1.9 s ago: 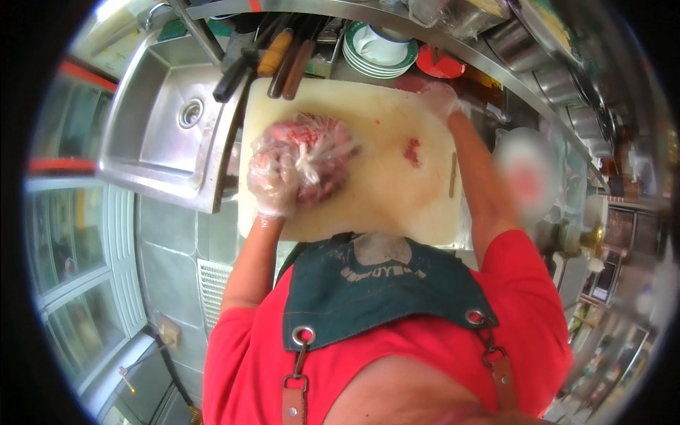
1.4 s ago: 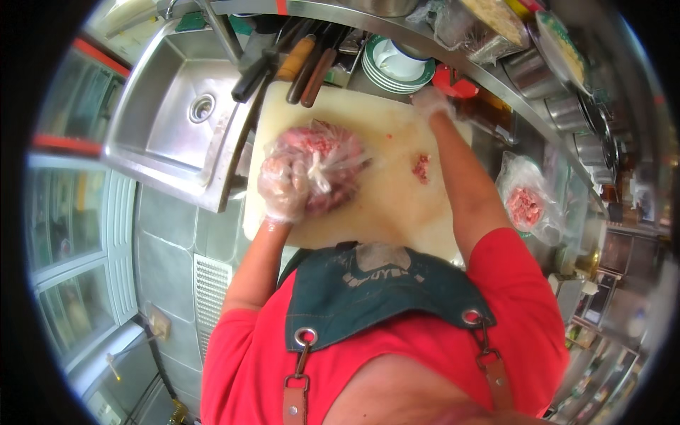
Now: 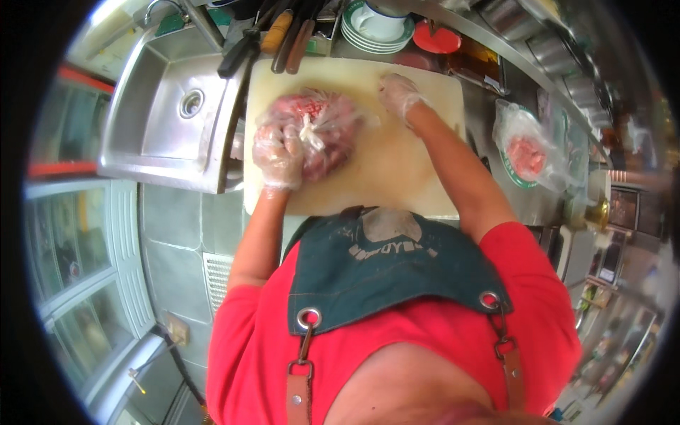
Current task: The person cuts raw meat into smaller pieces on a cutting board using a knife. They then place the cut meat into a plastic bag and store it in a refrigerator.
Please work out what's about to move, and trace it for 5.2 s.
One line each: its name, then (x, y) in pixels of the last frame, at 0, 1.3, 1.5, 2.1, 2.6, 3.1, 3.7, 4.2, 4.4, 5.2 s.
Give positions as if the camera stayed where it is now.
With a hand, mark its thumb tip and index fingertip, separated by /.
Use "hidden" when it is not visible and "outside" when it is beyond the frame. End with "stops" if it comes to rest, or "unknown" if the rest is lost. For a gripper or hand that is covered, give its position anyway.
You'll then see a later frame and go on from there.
small pile of meat scraps: (415, 127) (415, 127) (408, 136) (419, 105) hidden hidden (474, 250) (423, 391) (423, 399) (433, 403)
left hand: (290, 127)/(290, 125) (289, 128)/(288, 121) (290, 129)/(289, 122) (291, 129)/(290, 126) (291, 129)/(290, 123) (295, 131)/(295, 128) (300, 220)/(299, 204) (432, 363)/(434, 360) (450, 363)/(456, 360) (477, 359)/(482, 359)
right hand: (384, 94)/(386, 93) (437, 132)/(433, 128) (413, 133)/(413, 127) (421, 102)/(433, 100) (418, 99)/(434, 93) (424, 103)/(433, 103) (485, 255)/(484, 242) (430, 394)/(429, 393) (430, 400)/(429, 401) (437, 405)/(437, 404)

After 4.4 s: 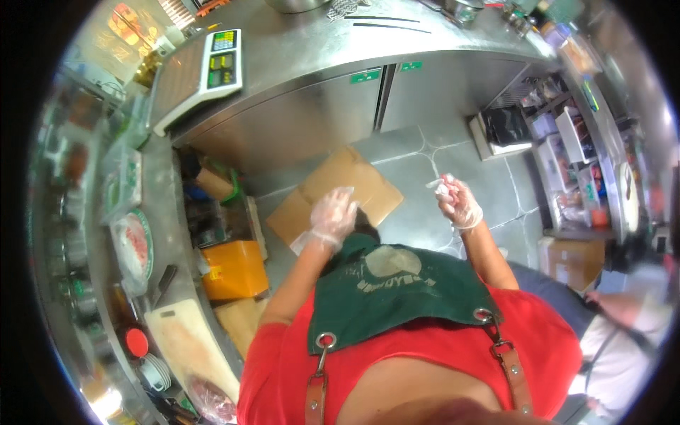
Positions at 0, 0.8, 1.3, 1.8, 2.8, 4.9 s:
small pile of meat scraps: (447, 193) (475, 137) (463, 108) (394, 98) (291, 140) hidden
stainless steel refrigerator door: (292, 133) (292, 134) (305, 137) (269, 184) (293, 233) hidden
left hand: (354, 203)/(350, 190) (387, 94)/(388, 82) (394, 97)/(393, 94) (343, 150)/(342, 157) (261, 271)/(254, 278) unknown
right hand: (447, 182)/(447, 186) (476, 128)/(474, 128) (458, 94)/(457, 97) (385, 89)/(386, 92) (279, 141)/(285, 149) (278, 101)/(276, 101)

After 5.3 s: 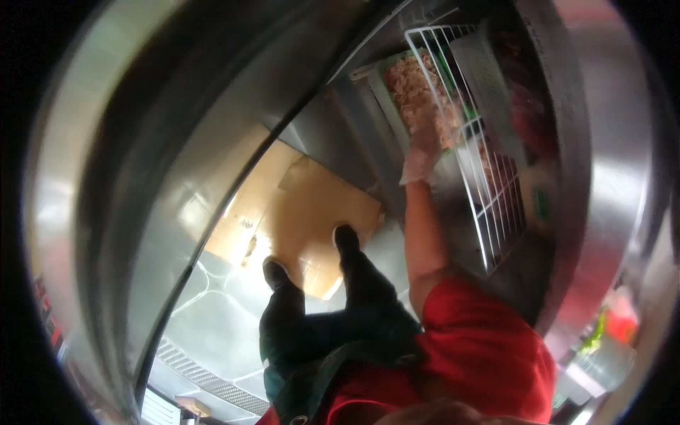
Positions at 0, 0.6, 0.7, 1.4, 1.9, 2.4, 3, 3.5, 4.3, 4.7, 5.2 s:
stainless steel refrigerator door: hidden (223, 159) (228, 161) (367, 192) (430, 120) stops
right hand: (418, 123)/(422, 114) (538, 394)/(523, 384) (536, 416)/(522, 415) outside (475, 418)/(467, 421) outside unknown

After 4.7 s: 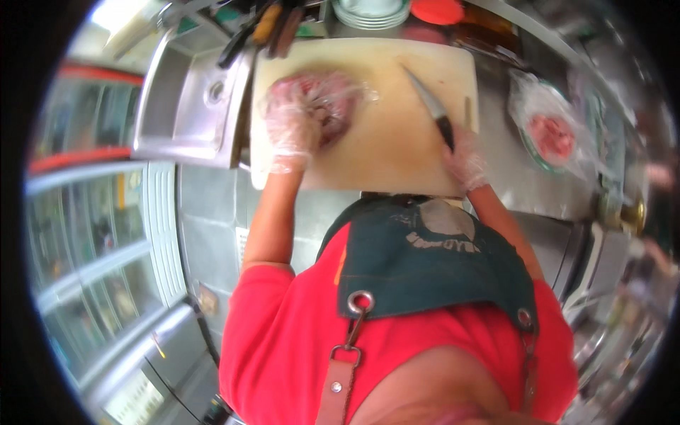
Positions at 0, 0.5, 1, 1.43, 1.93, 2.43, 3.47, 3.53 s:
knotted plastic bag of raw meat: (316, 107) (309, 112) (385, 215) (465, 337) (495, 360) (473, 370) (458, 366) (462, 365)
stainless steel refrigerator door: (478, 369) (478, 369) (478, 369) (478, 369) (470, 375) (467, 382) (427, 407) (427, 408)
left hand: (314, 111)/(298, 92) (318, 113)/(322, 103) (386, 220)/(390, 202) (491, 351)/(490, 339) (503, 370)/(502, 363) (482, 379)/(479, 375) (467, 374)/(464, 371) (470, 375)/(468, 371)
right hand: (442, 145)/(451, 125) (476, 193)/(493, 178) (453, 312)/(459, 307) (455, 386)/(460, 384) (492, 360)/(494, 358) (472, 370)/(477, 365) (413, 422)/outside (414, 424)/outside

